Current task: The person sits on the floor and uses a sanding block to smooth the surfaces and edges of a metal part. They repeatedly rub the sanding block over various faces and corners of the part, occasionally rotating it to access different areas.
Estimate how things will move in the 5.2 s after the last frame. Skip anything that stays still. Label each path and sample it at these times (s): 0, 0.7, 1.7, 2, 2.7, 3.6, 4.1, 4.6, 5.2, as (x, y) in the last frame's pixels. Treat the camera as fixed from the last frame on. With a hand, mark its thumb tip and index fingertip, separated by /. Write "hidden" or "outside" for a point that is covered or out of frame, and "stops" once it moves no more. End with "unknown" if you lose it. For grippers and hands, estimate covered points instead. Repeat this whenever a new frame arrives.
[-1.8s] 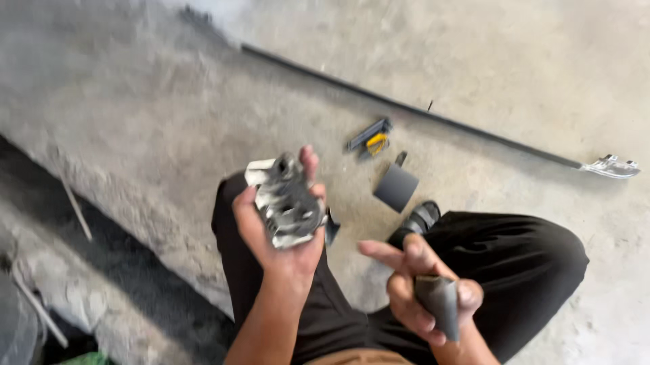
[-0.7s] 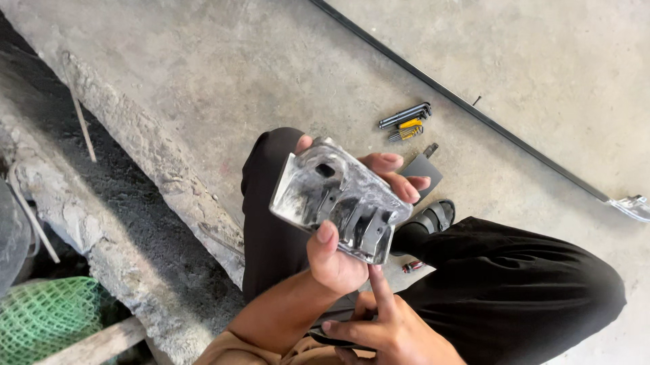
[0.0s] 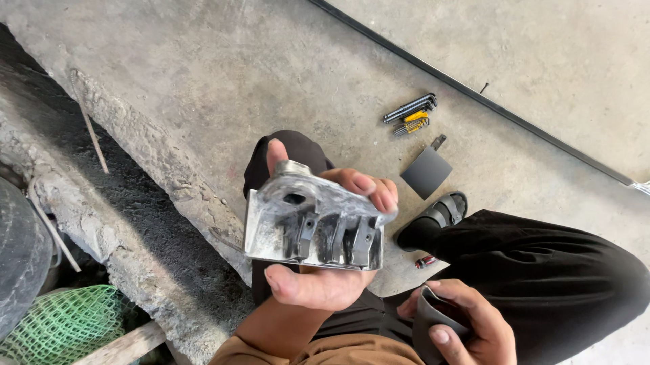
cast metal bracket: (316, 219) (371, 175) (455, 86) (447, 82) (489, 60) (452, 129) (477, 284) outside (425, 344)
folded dark sandpaper: (437, 324) (480, 295) (481, 139) (470, 131) (482, 146) (525, 172) (506, 230) (455, 319) (434, 307)
left hand: (252, 291)/(274, 163) (330, 164)/(371, 121) (441, 54)/(453, 42) (430, 51)/(443, 41) (482, 49)/(472, 11) (471, 148)/(455, 65) (520, 350)/(439, 149) outside outside/(390, 359)
right hand: (434, 330)/(431, 288) (462, 297)/(466, 270) (489, 160)/(485, 132) (480, 154)/(474, 125) (504, 179)/(484, 138) (495, 172)/(485, 152) (505, 233)/(519, 213) (473, 330)/(483, 317) (450, 316)/(463, 297)

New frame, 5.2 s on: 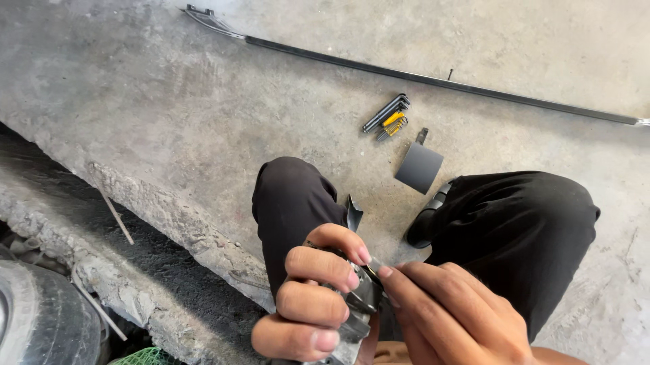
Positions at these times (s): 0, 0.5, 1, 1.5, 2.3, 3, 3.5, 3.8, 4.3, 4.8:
cast metal bracket: (351, 314) (336, 305) (332, 306) (316, 314) (314, 307) (330, 324) (315, 308) (320, 299) (302, 282) (346, 296)
folded dark sandpaper: (380, 284) (387, 281) (381, 278) (374, 272) (377, 273) (386, 269) (375, 259) (380, 254) (397, 248) (405, 250)
left hand: (324, 351)/(320, 334) (300, 338)/(305, 324) (287, 332)/(296, 314) (288, 341)/(288, 319) (289, 318)/(299, 303) (324, 348)/(317, 322) outside/(323, 311) (354, 354)/(325, 295) (313, 315)/(295, 259) (355, 347)/(334, 300)
right hand: (401, 289)/(399, 268) (404, 278)/(405, 265) (395, 272)/(391, 258) (384, 263)/(380, 251) (391, 262)/(385, 251) (386, 247)/(380, 232) (386, 239)/(380, 227) (384, 226)/(378, 214) (405, 224)/(400, 211) (390, 230)/(387, 217)

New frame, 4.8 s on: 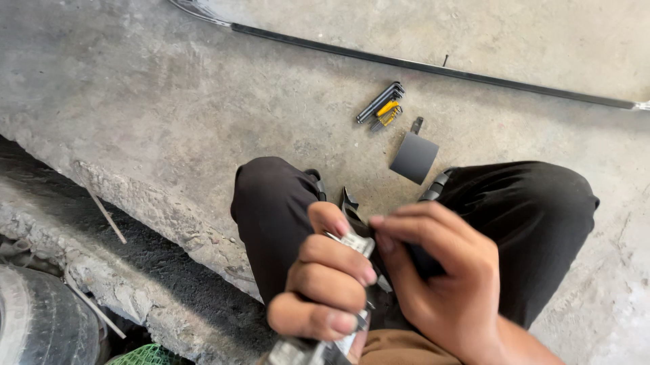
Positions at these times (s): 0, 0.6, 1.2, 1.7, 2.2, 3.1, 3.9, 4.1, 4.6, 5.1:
cast metal bracket: (335, 309) (279, 291) (323, 317) (336, 327) (304, 193) (361, 168) (344, 199) (334, 191) stops
folded dark sandpaper: (396, 255) (398, 242) (387, 243) (391, 214) (403, 189) (441, 199) (437, 233) (423, 227) (421, 224) (413, 240)
left hand: (344, 364)/(322, 314) (285, 333)/(272, 264) (371, 364)/(342, 311) outside/(340, 307) (257, 180)/(287, 148) (313, 153)/(340, 142) (322, 224)/(340, 197) (318, 211)/(342, 186) (303, 205)/(330, 184) (288, 204)/(314, 169)
right hand: (381, 234)/(377, 222) (392, 221)/(386, 219) (380, 238)/(376, 225) (373, 209)/(368, 194) (400, 161)/(393, 156) (455, 189)/(461, 154) (464, 207)/(458, 193) (456, 208)/(453, 196) (453, 196)/(440, 197) (439, 207)/(434, 205)

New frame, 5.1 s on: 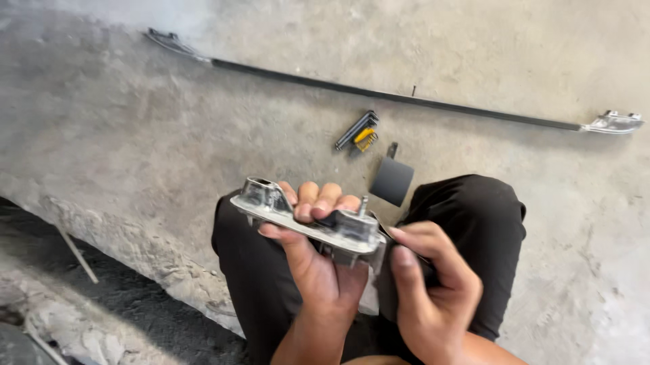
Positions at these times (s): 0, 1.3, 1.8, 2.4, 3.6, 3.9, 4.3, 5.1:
cast metal bracket: (310, 223) (371, 186) (380, 209) (376, 213) (357, 210) (357, 212) (353, 211) (338, 208)
folded dark sandpaper: (391, 266) (484, 259) (455, 260) (458, 263) (458, 247) (450, 256) (437, 259) (406, 257)
left hand: (268, 236)/(293, 201) (358, 171)/(341, 134) (345, 192)/(332, 148) (320, 189)/(323, 157) (311, 183)/(315, 149) (315, 182)/(322, 148) (300, 187)/(316, 153) (283, 188)/(306, 159)
right hand: (413, 233)/(408, 230) (511, 269)/(517, 243) (478, 255)/(489, 238) (475, 256)/(488, 244) (466, 233)/(478, 225) (466, 235)/(476, 222) (465, 241)/(474, 231) (431, 237)/(447, 228)

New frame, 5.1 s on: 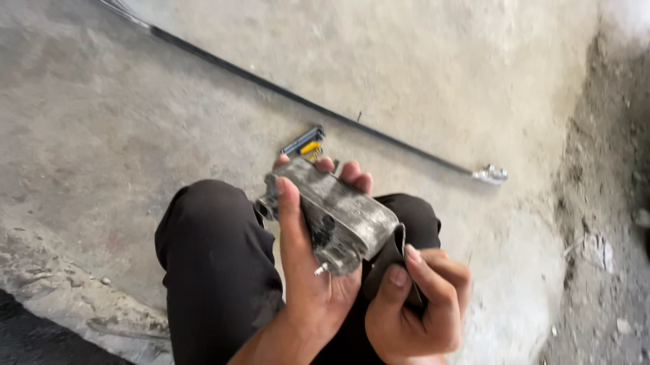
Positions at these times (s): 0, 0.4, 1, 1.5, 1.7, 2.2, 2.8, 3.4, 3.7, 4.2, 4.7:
cast metal bracket: (328, 215) (338, 217) (331, 223) (339, 232) (341, 232) (351, 223) (362, 227) (367, 226) (360, 221) (363, 219) (362, 212)
folded dark sandpaper: (389, 266) (408, 260) (416, 237) (434, 287) (425, 269) (423, 276) (413, 243) (418, 234) (405, 207) (412, 229) (404, 186)
left hand: (278, 188)/(298, 162) (282, 190)/(292, 161) (279, 194)/(288, 163) (285, 206)/(295, 167) (288, 204)/(298, 163) (330, 211)/(333, 140) (357, 208)/(362, 144) (370, 207)/(374, 147) (358, 192)/(362, 155) (363, 198)/(372, 165) (363, 188)/(367, 154)
right hand: (414, 249)/(426, 242) (424, 266)/(438, 253) (419, 246)/(431, 240) (452, 272)/(458, 260) (434, 268)/(445, 261) (431, 271)/(438, 257) (419, 250)/(426, 235) (420, 239)/(425, 224) (408, 214)/(413, 202) (416, 214)/(422, 203) (411, 194)/(415, 180)

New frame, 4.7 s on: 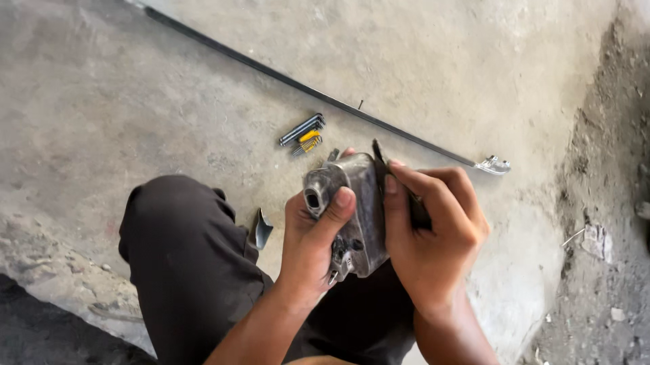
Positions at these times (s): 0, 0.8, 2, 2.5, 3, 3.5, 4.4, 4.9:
cast metal bracket: (348, 213) (354, 217) (337, 223) (304, 112) (279, 120) (280, 109) (290, 156) (314, 193)
folded dark sandpaper: (391, 188) (398, 231) (461, 108) (395, 96) (383, 96) (372, 107) (370, 148) (338, 235)
left hand: (349, 190)/(357, 153) (350, 197)/(370, 166) (303, 178)/(346, 151) (268, 50)/(308, 53) (246, 47)/(294, 69) (228, 42)/(273, 43) (227, 89)/(273, 111) (291, 139)/(299, 159)
right hand: (398, 196)/(402, 183) (399, 210)/(404, 194) (462, 83)/(455, 82) (397, 64)/(389, 63) (392, 65)/(371, 64) (376, 88)/(364, 79) (360, 133)/(373, 77) (340, 223)/(345, 202)

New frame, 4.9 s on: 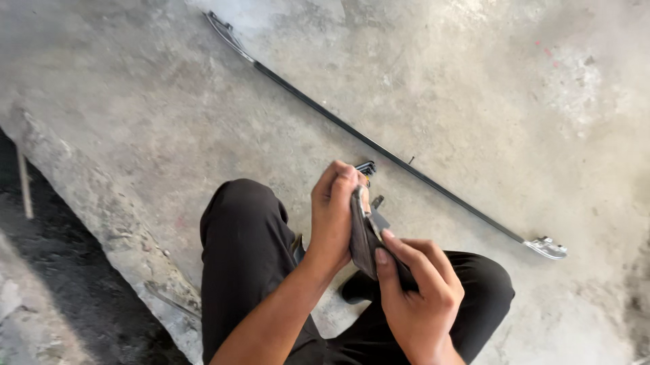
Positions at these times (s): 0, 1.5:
cast metal bracket: (363, 218) (336, 221)
folded dark sandpaper: (378, 253) (415, 255)
left hand: (354, 172)/(356, 188) (300, 170)/(318, 176)
right hand: (381, 245)/(389, 227) (437, 244)/(447, 214)

